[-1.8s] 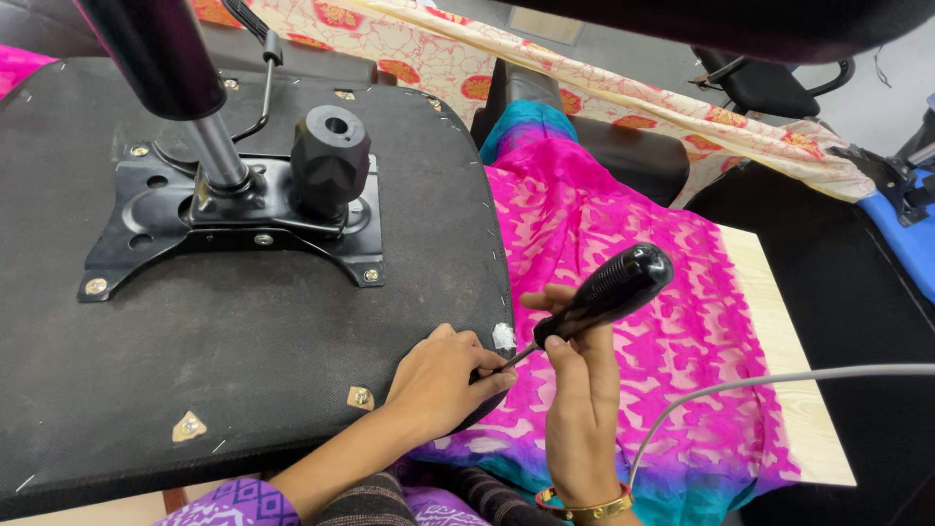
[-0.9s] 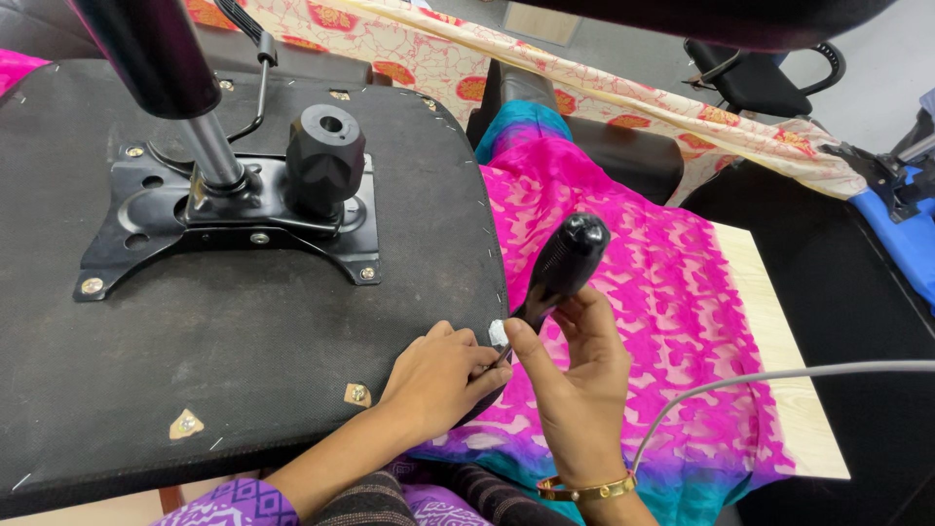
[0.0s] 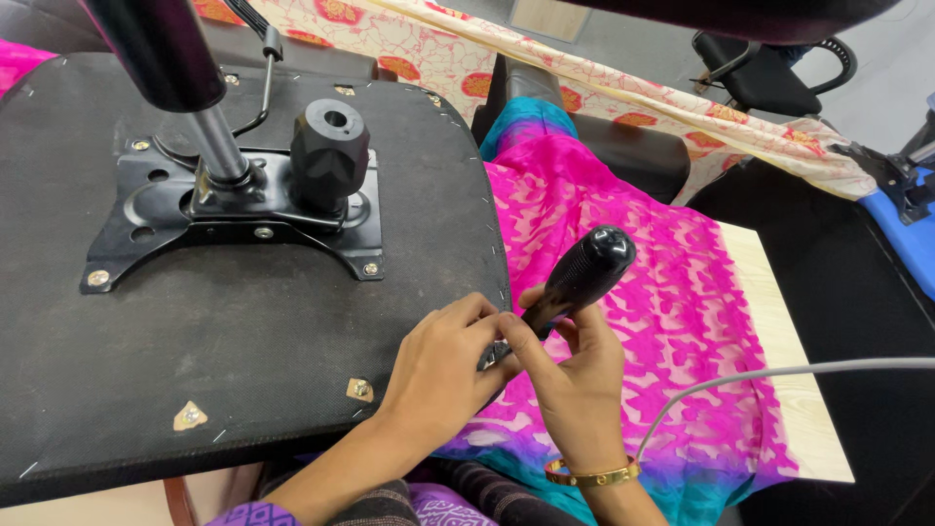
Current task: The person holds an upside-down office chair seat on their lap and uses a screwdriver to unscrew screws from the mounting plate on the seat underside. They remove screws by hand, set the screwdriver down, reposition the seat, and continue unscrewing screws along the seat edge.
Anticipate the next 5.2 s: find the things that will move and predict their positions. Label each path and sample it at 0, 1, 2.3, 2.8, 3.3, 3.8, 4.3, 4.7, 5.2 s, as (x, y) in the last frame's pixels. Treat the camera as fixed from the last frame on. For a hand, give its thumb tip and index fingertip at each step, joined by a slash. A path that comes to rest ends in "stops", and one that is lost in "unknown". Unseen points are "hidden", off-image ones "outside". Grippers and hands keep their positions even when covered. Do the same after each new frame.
black-handled screwdriver: (561, 297) (572, 307) (584, 325) (583, 326) (578, 328) stops
left hand: (517, 359)/(508, 336) (542, 357)/(541, 313) (586, 368)/(579, 280) (590, 359)/(587, 281) (591, 367)/(587, 294) (589, 359)/(582, 287) (602, 370)/(595, 302) (595, 373)/(600, 293) (604, 371)/(600, 287)
right hand: (505, 323)/(525, 298) (587, 337)/(645, 248) (586, 317)/(666, 287) (583, 313)/(653, 273) (570, 316)/(617, 277) (576, 308)/(609, 269) (577, 314)/(618, 273) (586, 324)/(632, 273) (599, 318)/(619, 282)

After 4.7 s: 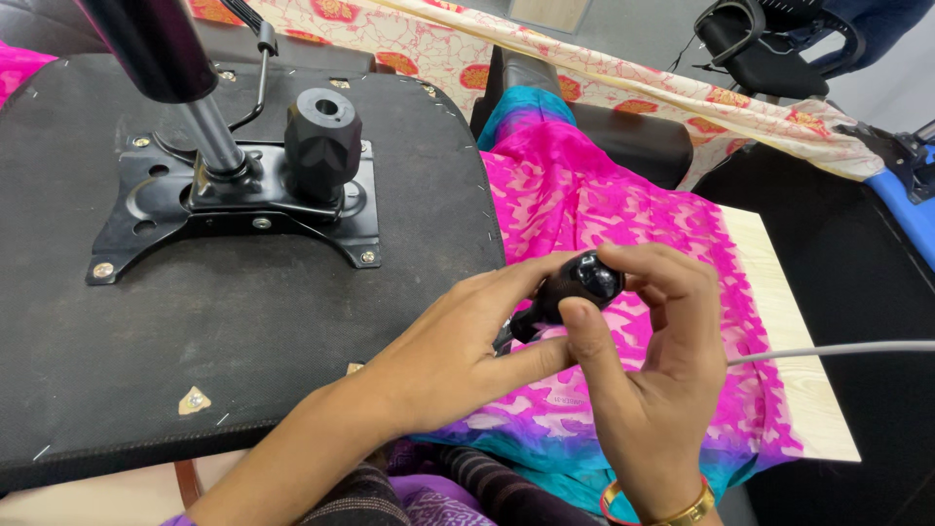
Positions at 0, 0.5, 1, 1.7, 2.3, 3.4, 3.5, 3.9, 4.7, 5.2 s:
left hand: (575, 343)/(582, 267) (584, 341)/(581, 261) (569, 355)/(572, 279) (562, 357)/(573, 281) (554, 358)/(566, 286) (551, 346)/(548, 302) (550, 338)/(545, 298) (545, 341)/(549, 275) (559, 333)/(557, 266) (571, 334)/(567, 264)
right hand: (567, 297)/(610, 245) (580, 291)/(599, 254) (548, 308)/(577, 262) (532, 300)/(591, 273) (529, 306)/(584, 268) (536, 282)/(597, 253) (543, 297)/(585, 250) (517, 296)/(580, 247) (557, 313)/(556, 261) (583, 306)/(575, 254)

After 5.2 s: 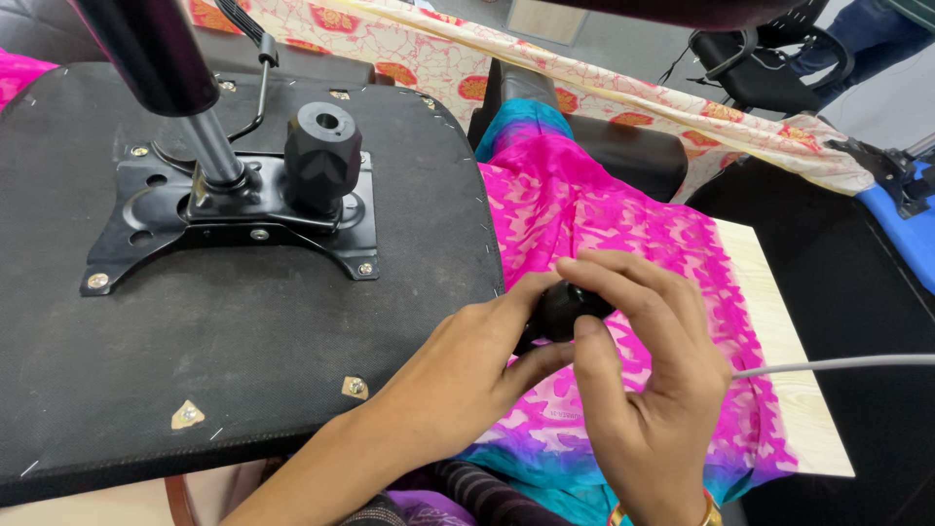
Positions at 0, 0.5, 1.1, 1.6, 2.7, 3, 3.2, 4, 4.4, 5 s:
left hand: (571, 352)/(567, 282) (574, 348)/(568, 288) (564, 345)/(561, 283) (570, 353)/(569, 284) (571, 360)/(564, 309) (556, 361)/(554, 336) (558, 358)/(556, 320) (493, 382)/(491, 368) stops
right hand: (584, 326)/(576, 274) (575, 332)/(574, 279) (563, 308)/(577, 263) (559, 313)/(580, 272) (544, 312)/(604, 270) (564, 349)/(588, 273) (564, 323)/(592, 268) (569, 289)/(583, 251) (546, 285)/(579, 256) (573, 270)/(601, 254)

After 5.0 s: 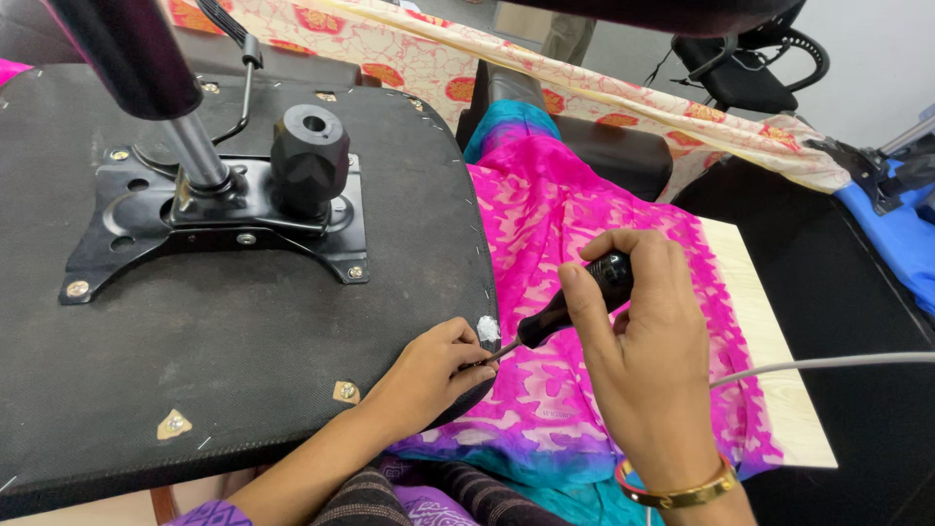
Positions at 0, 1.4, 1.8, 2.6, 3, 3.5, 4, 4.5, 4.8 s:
black-handled screwdriver: (554, 316) (530, 314) (540, 308) (578, 340) (635, 360) (624, 359) (569, 310) (445, 303) (413, 290)
left hand: (492, 374)/(487, 360) (488, 364)/(483, 355) (483, 372)/(486, 359) (485, 373)/(481, 359) (492, 367)/(480, 348) (481, 371)/(485, 352) (487, 377)/(465, 354) (467, 360)/(478, 338) (464, 351)/(464, 331)
right hand: (568, 268)/(596, 251) (525, 294)/(539, 235) (551, 278)/(576, 206) (600, 302)/(630, 279) (666, 307)/(695, 289) (655, 304)/(688, 279) (642, 297)/(658, 307) (505, 293)/(512, 289) (474, 313)/(478, 275)

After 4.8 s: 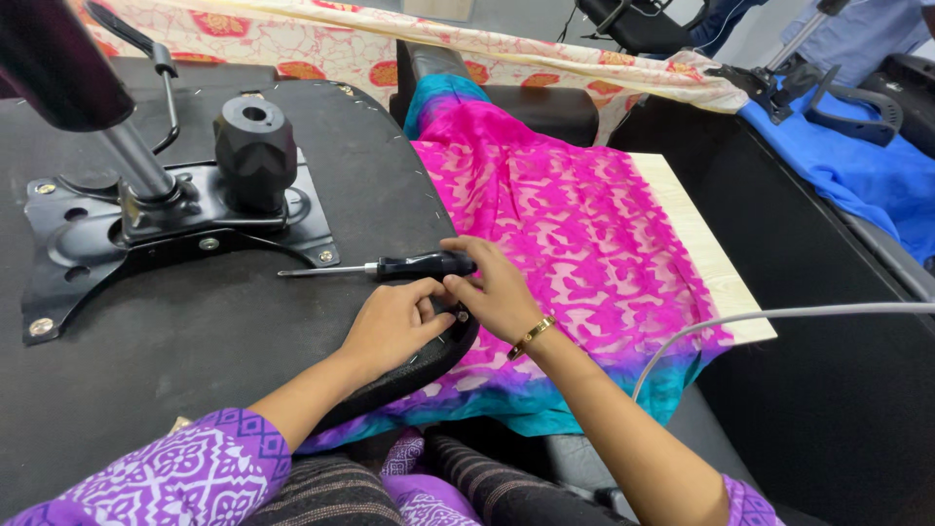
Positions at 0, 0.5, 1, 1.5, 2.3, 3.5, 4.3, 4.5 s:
small metal screw: (462, 316) (451, 319) hidden hidden hidden (439, 321) hidden hidden
left hand: (449, 320)/(445, 303) (441, 312)/(440, 302) (440, 309)/(440, 304) (439, 310)/(441, 304) (436, 311)/(436, 307) stops
right hand: (451, 282)/(448, 246) (454, 321)/(470, 313) (463, 326)/(456, 325) (464, 324)/(460, 323) (453, 330)/(467, 321) (450, 331)/(451, 323) (449, 325)/(453, 311) (450, 331)/(457, 320)

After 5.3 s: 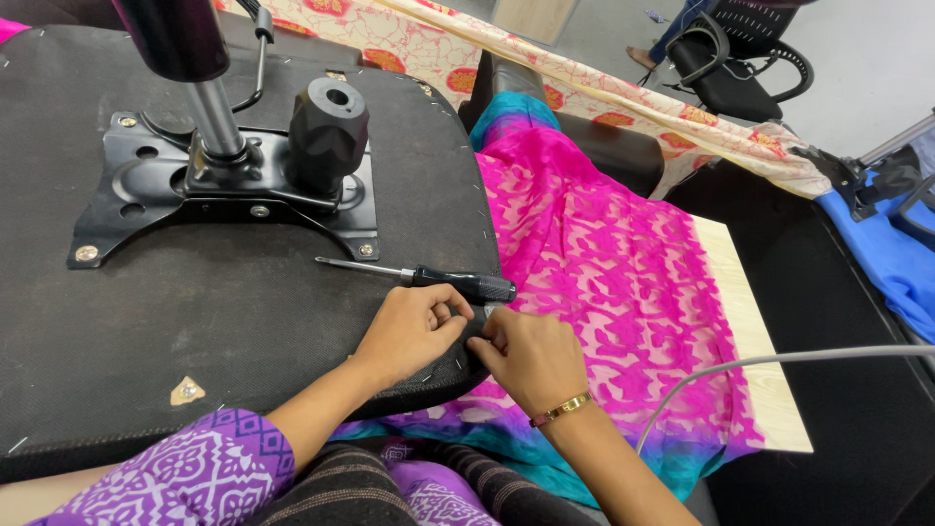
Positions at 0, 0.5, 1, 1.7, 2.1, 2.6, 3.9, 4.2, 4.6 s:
right hand: (478, 345)/(495, 341) (478, 347)/(494, 341) (480, 345)/(482, 336) (486, 351)/(470, 342) (487, 350)/(474, 341) (473, 344)/(494, 342) (464, 344)/(479, 338) (461, 355)/(468, 330) (463, 352)/(473, 328)

